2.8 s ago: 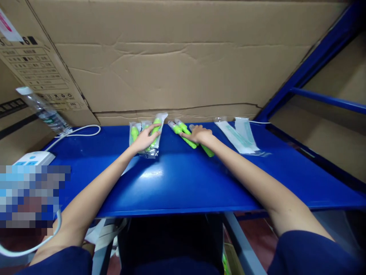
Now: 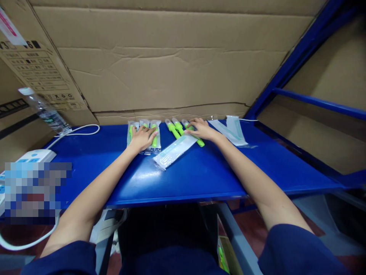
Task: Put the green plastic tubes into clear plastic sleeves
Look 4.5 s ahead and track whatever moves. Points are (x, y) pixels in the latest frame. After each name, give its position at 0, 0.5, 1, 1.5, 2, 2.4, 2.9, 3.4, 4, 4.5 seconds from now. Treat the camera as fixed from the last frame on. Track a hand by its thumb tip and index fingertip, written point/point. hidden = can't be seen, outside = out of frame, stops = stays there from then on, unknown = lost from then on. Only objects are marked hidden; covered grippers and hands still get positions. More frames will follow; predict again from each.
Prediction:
green plastic tube: (173, 130) (173, 130) (173, 130) (174, 133) (168, 142) (166, 146) (162, 153) (176, 125) (164, 134) (160, 137)
clear plastic sleeve: (174, 151) (173, 149) (161, 120) (141, 137) (134, 136) (133, 137) (132, 136) (131, 137) (139, 137) (141, 138)
left hand: (157, 132)/(157, 129) (156, 133)/(156, 129) (165, 136)/(164, 134) (163, 144)/(160, 129) (153, 135)/(150, 124) (153, 136)/(150, 127) (152, 136)/(150, 127) (152, 136)/(149, 126) (160, 140)/(158, 130) (162, 142)/(161, 132)
right hand: (185, 133)/(186, 130) (183, 133)/(189, 132) (180, 122)/(180, 125) (174, 126)/(171, 131) (171, 136)/(170, 138) (174, 139)/(163, 134) (176, 144)/(169, 142) (191, 127)/(186, 121) (175, 137)/(174, 130) (168, 140)/(173, 134)

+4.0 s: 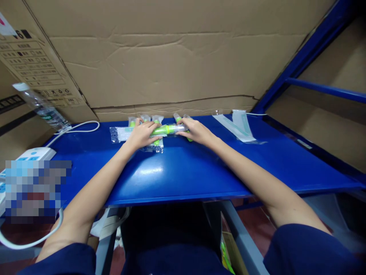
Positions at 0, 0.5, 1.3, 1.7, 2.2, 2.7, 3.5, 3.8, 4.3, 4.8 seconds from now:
green plastic tube: (166, 130) (162, 134) (145, 136) (141, 137) (143, 135) (144, 135) (145, 134) stops
clear plastic sleeve: (140, 134) (141, 134) (142, 135) (141, 136) (146, 135) stops
left hand: (161, 137)/(160, 126) (164, 138)/(163, 128) (167, 141)/(167, 134) (166, 140)/(167, 135) (168, 139)/(170, 134) (169, 140)/(171, 126) (169, 136)/(168, 137) (170, 138)/(169, 138) (172, 141)/(171, 137) (170, 143)/(170, 130)
right hand: (177, 133)/(176, 126) (170, 136)/(176, 130) (168, 140)/(170, 138) (169, 141)/(167, 140) (176, 124)/(175, 128) (172, 135)/(175, 139) (169, 135)/(179, 141) (167, 134)/(174, 141) (172, 132)/(171, 137) (171, 126)/(170, 134)

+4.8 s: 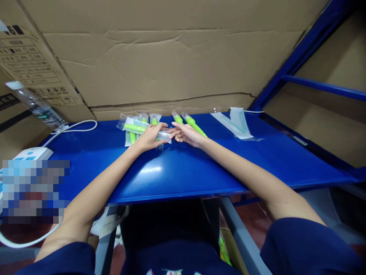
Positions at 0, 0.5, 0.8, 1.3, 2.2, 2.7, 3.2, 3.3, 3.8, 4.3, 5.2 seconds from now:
green plastic tube: (145, 131) (144, 131) (144, 131) (149, 130) (151, 126) (151, 120) (154, 116) (161, 110) (173, 119) (157, 123) (172, 129)
clear plastic sleeve: (145, 131) (145, 131) (145, 131) (150, 130) (151, 126) (152, 120) (155, 116) (161, 110) (173, 119) (157, 123) (172, 130)
left hand: (168, 141)/(168, 128) (166, 143)/(168, 135) (166, 137)/(168, 135) (169, 136)/(169, 133) (167, 134)/(166, 137) (169, 133)/(173, 132) (167, 132)/(175, 120) (164, 129)/(167, 112) (152, 125)/(158, 117) (159, 128)/(160, 122) (176, 144)/(174, 138)
right hand: (169, 124)/(169, 132) (171, 132)/(167, 130) (174, 134)/(166, 130) (166, 138)/(167, 135) (172, 136)/(174, 139) (174, 132)/(176, 137) (180, 127)/(178, 130) (185, 122)/(181, 124) (197, 116)/(188, 111) (196, 112)/(195, 103) (218, 121)/(221, 117)

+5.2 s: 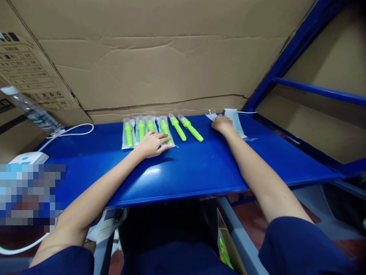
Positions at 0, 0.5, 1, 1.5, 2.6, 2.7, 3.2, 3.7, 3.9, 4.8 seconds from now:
green plastic tube: (178, 128) (178, 128) (178, 128) (178, 128) (177, 137) (177, 134) (174, 124) (169, 127) (168, 129) (166, 133)
clear plastic sleeve: (224, 125) (203, 119) (174, 133) (151, 129) (136, 136) (136, 137) (134, 137) (130, 136) (133, 136) (133, 130)
clear plastic sleeve: (234, 121) (227, 120) (220, 121) stops
left hand: (172, 146)/(171, 140) (170, 143)/(171, 135) (164, 137)/(164, 129) (137, 121)/(136, 124) (156, 141)/(154, 127) (155, 141)/(154, 127) (152, 134)/(151, 129) (152, 128)/(153, 130) (157, 134)/(157, 132) (155, 134)/(157, 129)
right hand: (213, 122)/(216, 118) (199, 112)/(199, 113) (184, 120)/(180, 120) (180, 128)/(176, 126) (181, 131)/(173, 130) (180, 129)/(173, 128) (182, 122)/(175, 118) (176, 128)/(176, 120) (172, 131)/(173, 123) (169, 129)/(171, 131)

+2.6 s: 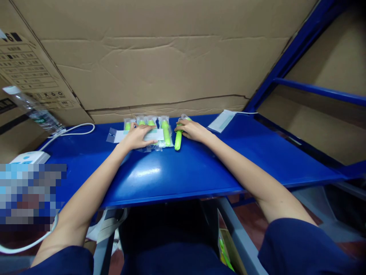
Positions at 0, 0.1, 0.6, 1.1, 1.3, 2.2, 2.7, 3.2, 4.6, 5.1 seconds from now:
green plastic tube: (178, 137) (178, 134) (175, 125) (170, 128) (168, 130) (167, 133) (162, 132) (157, 132) (144, 137) (153, 130)
clear plastic sleeve: (137, 136) (137, 137) (135, 137) (132, 136) (134, 136) (135, 131) (134, 133) (134, 135) (143, 138) (156, 129)
left hand: (156, 141)/(155, 127) (156, 141)/(155, 128) (153, 134)/(152, 130) (153, 129)/(154, 131) (157, 135)/(158, 132) (156, 134)/(158, 130) (156, 134)/(157, 130) (158, 138)/(156, 128) (163, 130)/(162, 130) (158, 137)/(155, 123)
right hand: (182, 131)/(174, 131) (181, 130)/(174, 128) (183, 122)/(176, 118) (177, 128)/(177, 121) (173, 131)/(174, 123) (170, 130)/(172, 131) (170, 135)/(169, 130) (168, 132)/(168, 130) (162, 139)/(160, 130) (173, 120)/(174, 119)

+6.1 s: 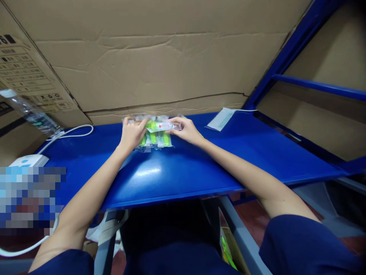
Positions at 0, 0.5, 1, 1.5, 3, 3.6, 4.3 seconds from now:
green plastic tube: (153, 126) (149, 130) (148, 132) (147, 133) (144, 134) (145, 136) (145, 139)
clear plastic sleeve: (154, 126) (150, 130) (149, 132) (148, 133) (144, 134) (145, 136) (145, 139)
left hand: (144, 127)/(151, 121) (157, 131)/(158, 126) (160, 135)/(165, 131) (160, 134)/(164, 134) (159, 134)/(165, 136) (164, 136)/(166, 132) (161, 133)/(161, 138)
right hand: (166, 132)/(165, 124) (167, 133)/(164, 127) (168, 135)/(164, 128) (170, 130)/(172, 131) (164, 145)/(163, 130) (165, 138)/(164, 134) (164, 138)/(160, 134)

